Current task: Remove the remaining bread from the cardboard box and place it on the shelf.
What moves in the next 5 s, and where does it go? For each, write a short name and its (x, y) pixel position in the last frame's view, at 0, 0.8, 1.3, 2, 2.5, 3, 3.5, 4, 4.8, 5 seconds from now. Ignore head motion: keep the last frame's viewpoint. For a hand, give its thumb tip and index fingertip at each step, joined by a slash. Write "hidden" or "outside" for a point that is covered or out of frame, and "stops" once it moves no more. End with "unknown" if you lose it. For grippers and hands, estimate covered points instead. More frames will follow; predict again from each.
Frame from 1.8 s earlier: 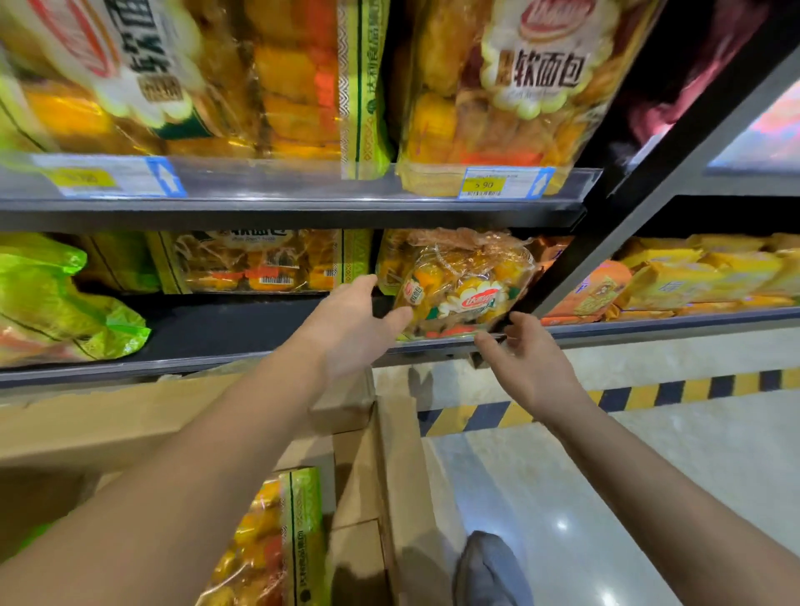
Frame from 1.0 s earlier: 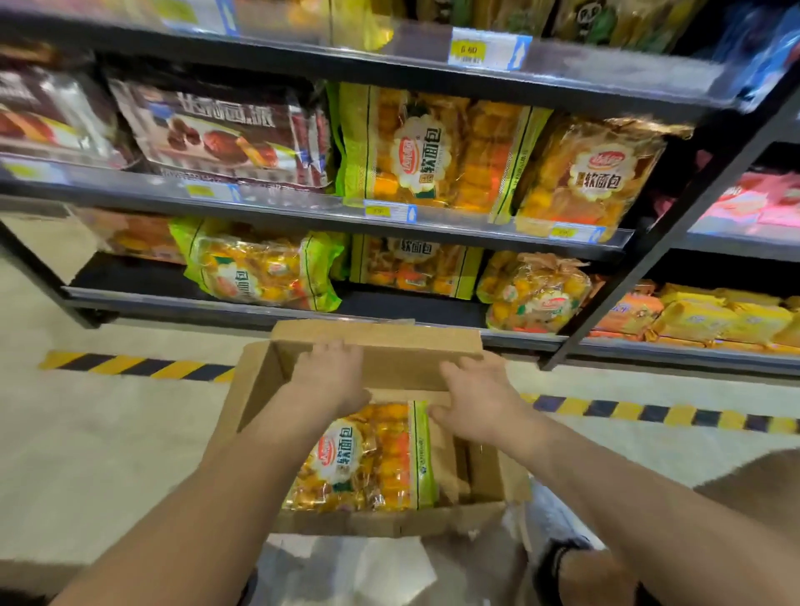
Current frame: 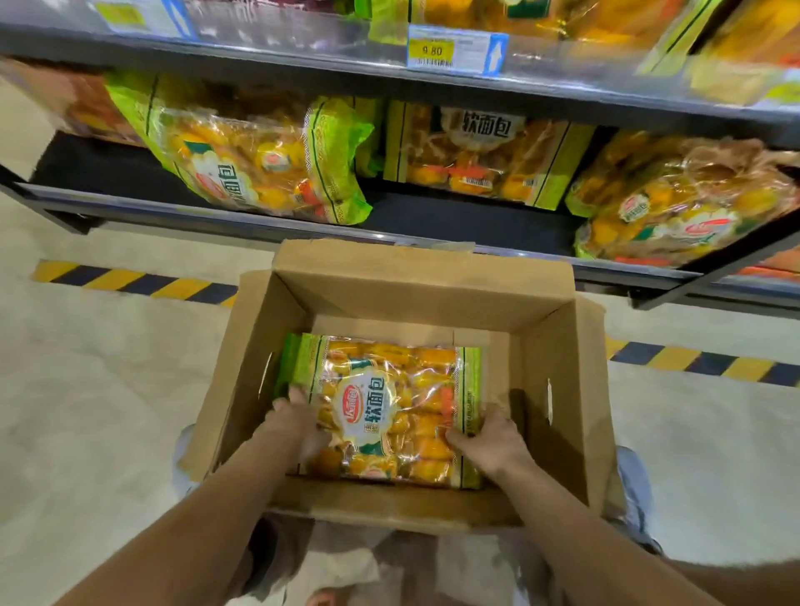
large green-edged bread bag: (381, 410) (402, 425) (442, 359) (484, 174) (481, 176) (478, 188) (476, 183) (469, 183) stops
left hand: (329, 433)/(288, 382) (371, 428)/(345, 422) (374, 386)/(360, 369) (406, 213)/(383, 180) (419, 206)/(404, 189) (411, 209)/(395, 179) (423, 199)/(392, 143) (415, 205)/(381, 168) (423, 215)/(394, 171) (434, 226)/(398, 177)
right hand: (444, 432)/(481, 409) (453, 427)/(477, 410) (517, 429)/(550, 383) (638, 223)/(654, 197) (572, 208)/(591, 209) (548, 220)/(561, 200) (551, 197)/(554, 185) (535, 222)/(550, 205) (531, 229)/(547, 215) (539, 223)/(554, 200)

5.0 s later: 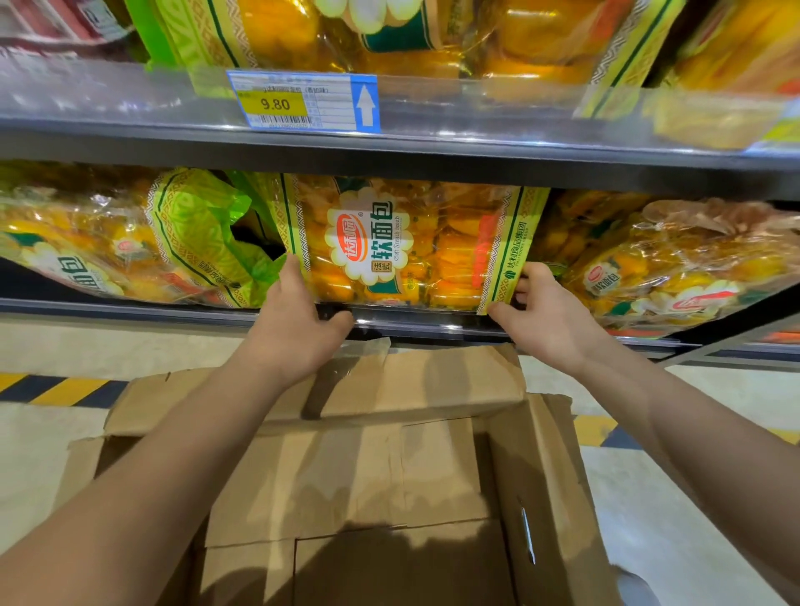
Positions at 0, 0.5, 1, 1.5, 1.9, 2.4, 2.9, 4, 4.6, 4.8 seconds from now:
small clear bread bag with green label: (681, 269) (681, 269) (678, 269) (651, 268) (640, 265) (657, 264) (651, 252) (692, 267) (718, 261) (718, 261)
left hand: (348, 314)/(300, 253) (487, 305)/(484, 223) (669, 311)/(643, 237) (647, 227)/(612, 214) (637, 205)/(587, 213) (610, 236)/(559, 242) (598, 226)/(558, 230) (609, 234)/(542, 254) (522, 289)/(493, 253) (401, 285)/(377, 256)
right hand: (486, 298)/(505, 265) (535, 333)/(536, 272) (721, 330)/(788, 269) (734, 263)/(754, 225) (710, 231)/(706, 239) (700, 256)/(749, 241) (698, 238)/(725, 225) (699, 277)/(757, 260) (606, 332)/(637, 288) (509, 302)/(531, 260)

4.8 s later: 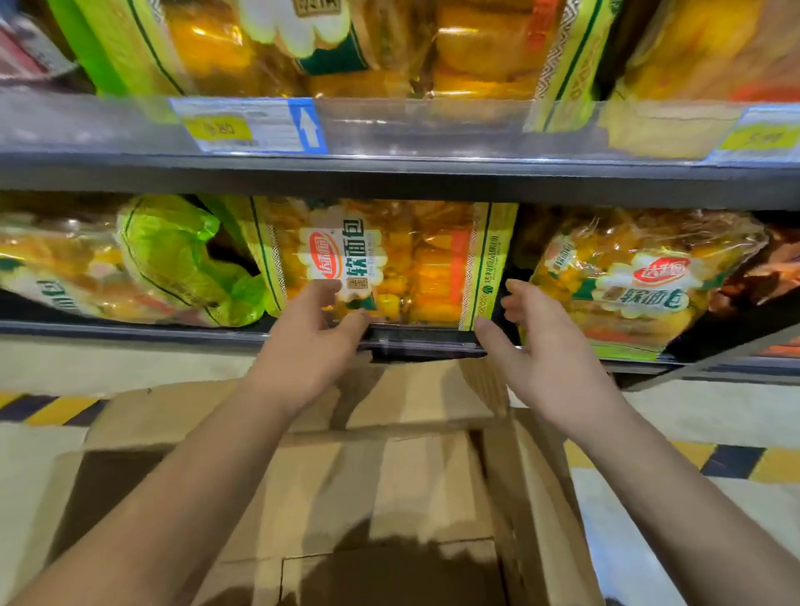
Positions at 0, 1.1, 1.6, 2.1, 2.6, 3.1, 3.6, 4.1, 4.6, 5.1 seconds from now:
small clear bread bag with brown label: (719, 69) (719, 69) (719, 69) (719, 69) (719, 69) (719, 69) (719, 69) outside outside outside
left hand: (367, 303)/(346, 274) (332, 290)/(313, 236) outside (191, 66)/(128, 2) (162, 65)/outside (252, 69)/outside outside outside outside outside
right hand: (479, 319)/(504, 274) (461, 281)/(493, 236) outside (508, 69)/(571, 71) outside/(600, 75) (586, 50)/(600, 57) unknown

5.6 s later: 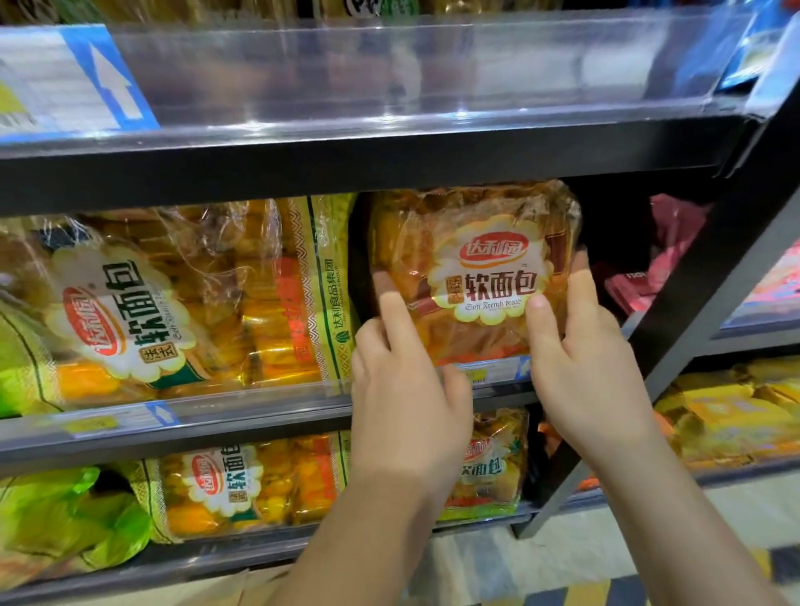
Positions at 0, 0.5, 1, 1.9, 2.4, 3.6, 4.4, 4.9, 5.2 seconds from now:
small clear bread bag with brown label: (481, 275) (463, 288) stops
left hand: (452, 349)/(390, 259) (459, 372)/(384, 257) unknown
right hand: (535, 300)/(557, 266) (517, 317)/(597, 259) outside outside outside (465, 14)/outside outside unknown

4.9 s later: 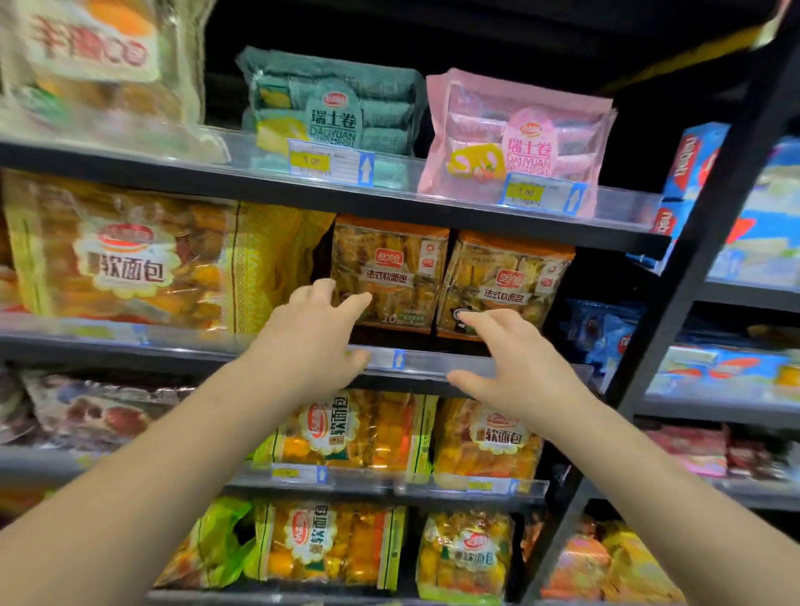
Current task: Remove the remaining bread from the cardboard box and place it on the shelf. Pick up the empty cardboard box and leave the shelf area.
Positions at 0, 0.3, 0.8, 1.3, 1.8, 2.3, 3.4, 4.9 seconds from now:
left hand: (373, 342)/(369, 279) (305, 478)/(303, 390) outside/(182, 541) outside/(216, 576) outside outside outside outside
right hand: (447, 368)/(459, 304) (361, 497)/(366, 402) outside/(289, 554) outside/(325, 571) outside outside outside/(531, 570) unknown

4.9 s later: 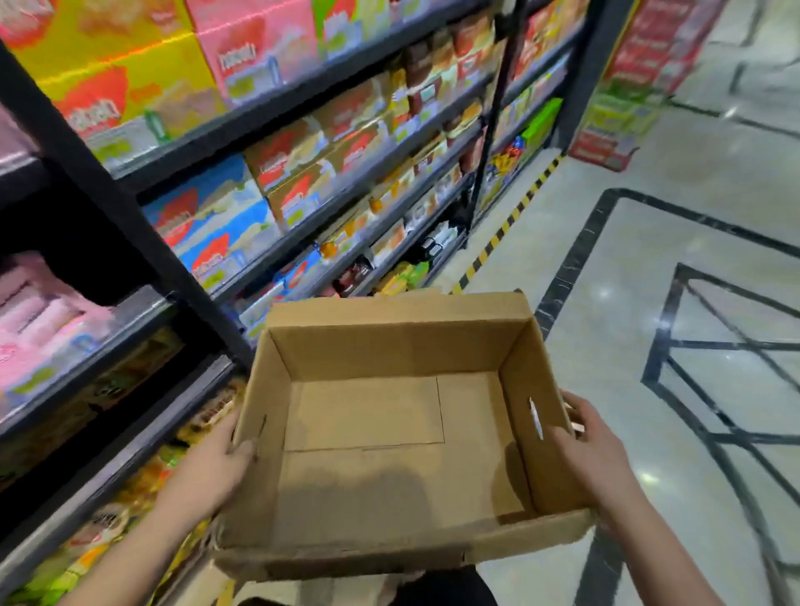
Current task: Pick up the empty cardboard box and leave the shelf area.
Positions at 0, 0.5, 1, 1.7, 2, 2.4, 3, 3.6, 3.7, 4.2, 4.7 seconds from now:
open cardboard box: (400, 431) (499, 347) (557, 267) (637, 193) (659, 170) (687, 139) (731, 109) (719, 109) (713, 115) (674, 169) (652, 196)
left hand: (255, 439)/(257, 405) (400, 275)/(405, 258) (478, 182)/(488, 176) (585, 120)/(590, 111) (612, 104)/(610, 102) (647, 79)/(638, 79) (698, 56)/(697, 53) (690, 65)/(685, 64) (684, 74)/(678, 76) (648, 135)/(648, 135) (625, 167)/(621, 168)
right hand: (548, 417)/(556, 387) (656, 383)/(676, 365) (693, 284)/(725, 275) (769, 189)/(788, 185) (780, 158)/(796, 151) (796, 119)/outside outside outside (795, 95)/outside (736, 161)/(740, 162) (704, 191)/(709, 191)

